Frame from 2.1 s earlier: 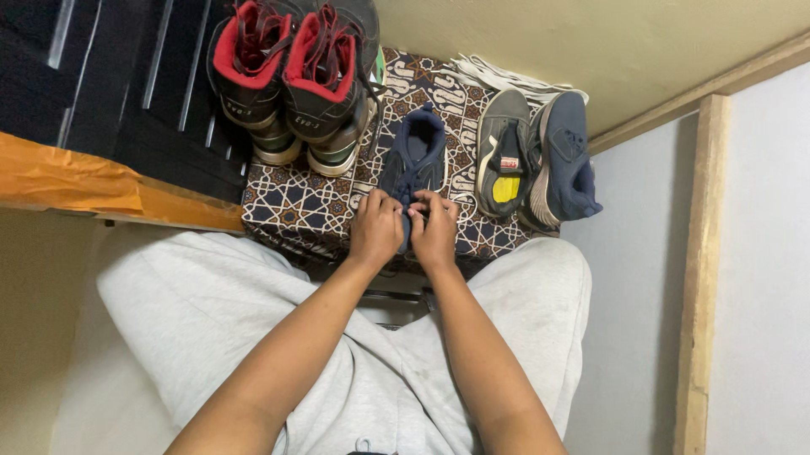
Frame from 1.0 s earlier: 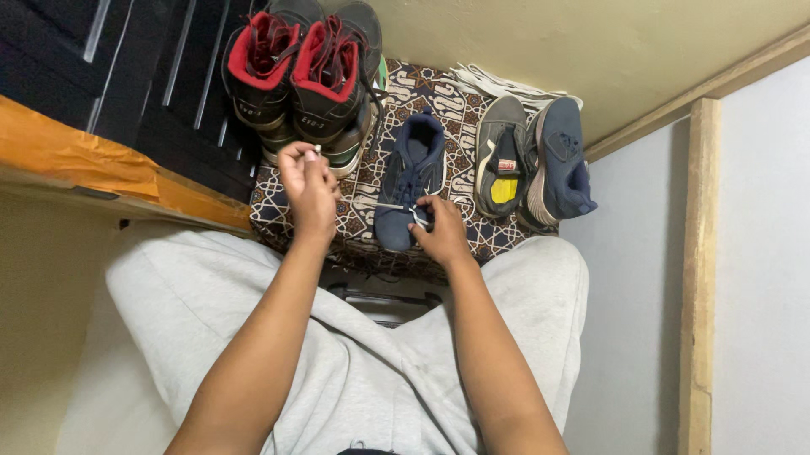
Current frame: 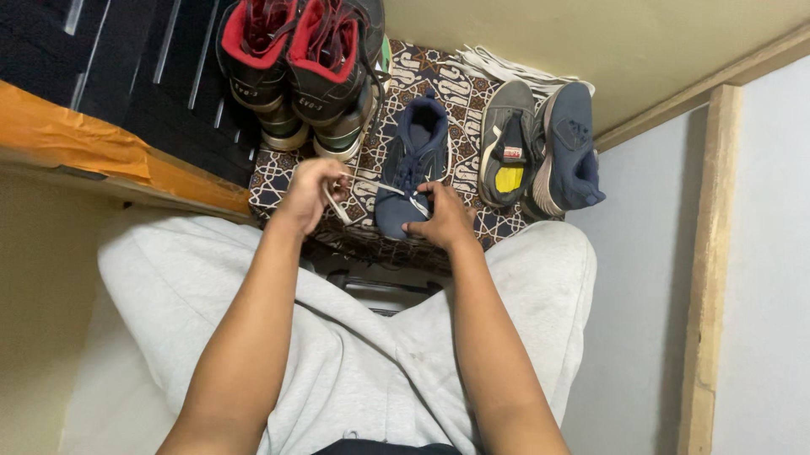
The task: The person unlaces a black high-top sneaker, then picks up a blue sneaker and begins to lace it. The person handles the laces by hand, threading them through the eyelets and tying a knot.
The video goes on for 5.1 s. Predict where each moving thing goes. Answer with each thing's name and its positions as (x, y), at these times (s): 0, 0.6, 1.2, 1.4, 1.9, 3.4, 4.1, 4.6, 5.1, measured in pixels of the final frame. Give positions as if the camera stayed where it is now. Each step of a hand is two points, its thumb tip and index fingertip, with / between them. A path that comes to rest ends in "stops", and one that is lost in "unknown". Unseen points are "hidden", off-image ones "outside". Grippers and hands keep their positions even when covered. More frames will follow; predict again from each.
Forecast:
white shoelace: (364, 182) (300, 176) (395, 194) (385, 193) (379, 200) (356, 205) (395, 192) stops
left hand: (335, 167)/(336, 180) (221, 132)/(233, 138) (390, 197)/(380, 193) (373, 196)/(365, 194) (356, 202)/(352, 201) (318, 172)/(317, 175) (388, 186)/(387, 183) (387, 190)/(387, 188) (396, 195)/(385, 189)
right hand: (406, 232)/(423, 189) (405, 230)/(423, 187) (405, 231)/(420, 182) (405, 230)/(422, 182) (405, 231)/(424, 184) (408, 191)/(410, 181) (403, 185)/(406, 191) stops

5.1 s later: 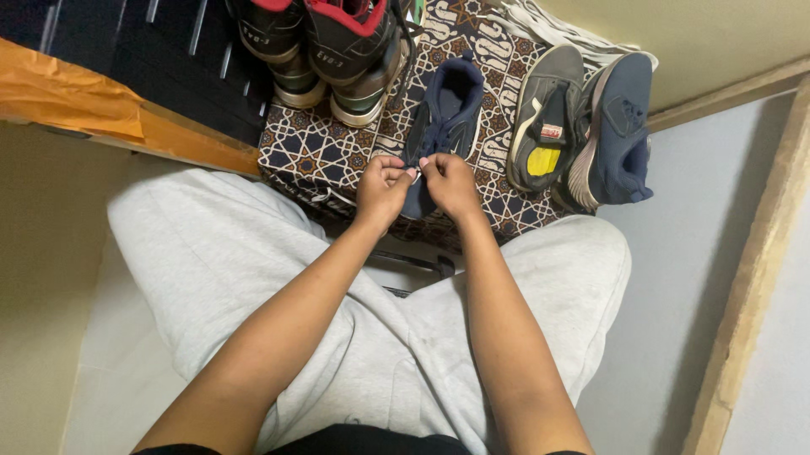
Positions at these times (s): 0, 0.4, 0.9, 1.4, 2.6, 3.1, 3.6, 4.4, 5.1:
white shoelace: (416, 173) (416, 173) (416, 172) (416, 172) (413, 172) (413, 173) (408, 174) (422, 163) (421, 228)
left hand: (413, 172)/(402, 163) (411, 169)/(408, 164) (412, 172)/(410, 167) (410, 167)/(404, 167) (410, 168)/(408, 165) (408, 163)/(406, 159) (403, 154)/(404, 152) (418, 165)/(417, 166) (409, 170)/(409, 159)
right hand: (423, 158)/(426, 169) (424, 159)/(426, 169) (424, 158)/(426, 168) (423, 158)/(426, 166) (423, 159)/(428, 165) (423, 160)/(429, 167) (421, 160)/(428, 154) (435, 154)/(431, 153) (461, 198)/(462, 189)

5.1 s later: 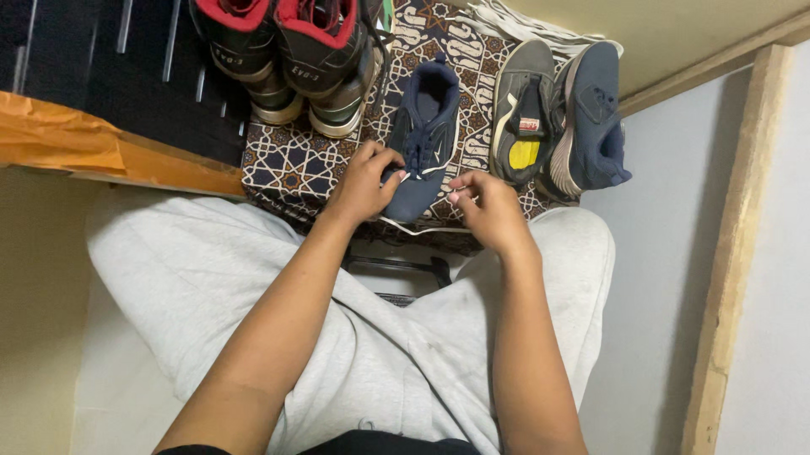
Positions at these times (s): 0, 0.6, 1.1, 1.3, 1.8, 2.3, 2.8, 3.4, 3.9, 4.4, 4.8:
navy blue sneaker: (423, 139) (431, 139) (438, 137) stops
white shoelace: (418, 230) (404, 222) (424, 212) (427, 206) (429, 204) (430, 199) stops
left hand: (400, 174)/(399, 163) (411, 170)/(397, 160) (435, 173)/(414, 167) (438, 171)/(416, 165) (435, 172)/(418, 166) stops
right hand: (454, 197)/(454, 188) (436, 213)/(438, 216) (463, 192)/(465, 180) (455, 188)/(457, 187) (453, 194)/(455, 187) (450, 190)/(452, 181) (451, 186)/(466, 168) (445, 184)/(463, 154) (444, 184)/(471, 150) (443, 186)/(466, 159) (444, 184)/(465, 160)

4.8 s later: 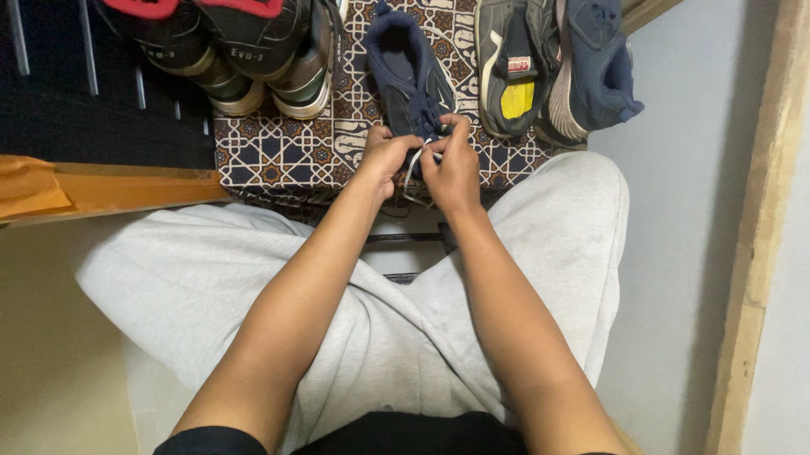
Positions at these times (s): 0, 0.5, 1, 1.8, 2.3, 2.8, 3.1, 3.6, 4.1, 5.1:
left hand: (419, 139)/(401, 132) (418, 137)/(408, 135) (410, 135)/(402, 134) (406, 148)/(417, 132) (408, 143)/(412, 138) (409, 144)/(413, 138) (410, 145)/(413, 139) (412, 144)/(416, 139) (409, 146)/(414, 141) (406, 146)/(408, 141)
right hand: (427, 148)/(445, 117) (425, 146)/(437, 131) (425, 144)/(436, 143) (423, 150)/(436, 125) (421, 151)/(434, 128) (421, 150)/(434, 129) (419, 151)/(434, 134) (418, 149)/(434, 133) (419, 148)/(435, 132) (420, 151)/(426, 150)

